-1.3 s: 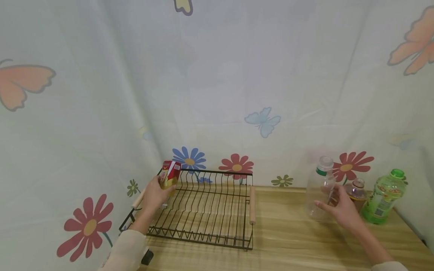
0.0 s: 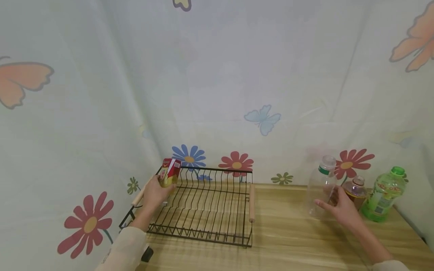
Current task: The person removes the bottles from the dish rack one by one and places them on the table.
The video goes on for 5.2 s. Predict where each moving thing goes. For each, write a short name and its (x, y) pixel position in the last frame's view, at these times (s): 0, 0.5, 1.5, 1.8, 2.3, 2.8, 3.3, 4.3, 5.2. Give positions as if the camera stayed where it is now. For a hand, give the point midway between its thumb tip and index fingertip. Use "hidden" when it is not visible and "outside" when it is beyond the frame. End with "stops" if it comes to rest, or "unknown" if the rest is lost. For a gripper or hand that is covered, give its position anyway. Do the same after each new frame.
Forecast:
tea bottle with red and gold label: (168, 175) (169, 171) (218, 173) (235, 182) (255, 193) (261, 202) (259, 200) (264, 197) (277, 184)
left hand: (165, 179) (166, 174) (211, 176) (226, 184) (245, 192) (253, 199) (252, 199) (246, 193) (227, 222)
right hand: (315, 191) (321, 201) (304, 187) (285, 187) (263, 191) (256, 199) (255, 199) (263, 195) (272, 183)

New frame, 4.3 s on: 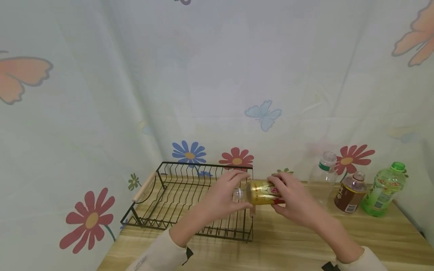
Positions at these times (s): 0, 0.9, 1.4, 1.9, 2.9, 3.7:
tea bottle with red and gold label: (264, 193) (277, 180) (277, 186) stops
left hand: (246, 189) (228, 218) (226, 233) (226, 234) (226, 234) (227, 223)
right hand: (264, 191) (272, 179) (271, 183) (271, 184) (269, 188) (274, 196)

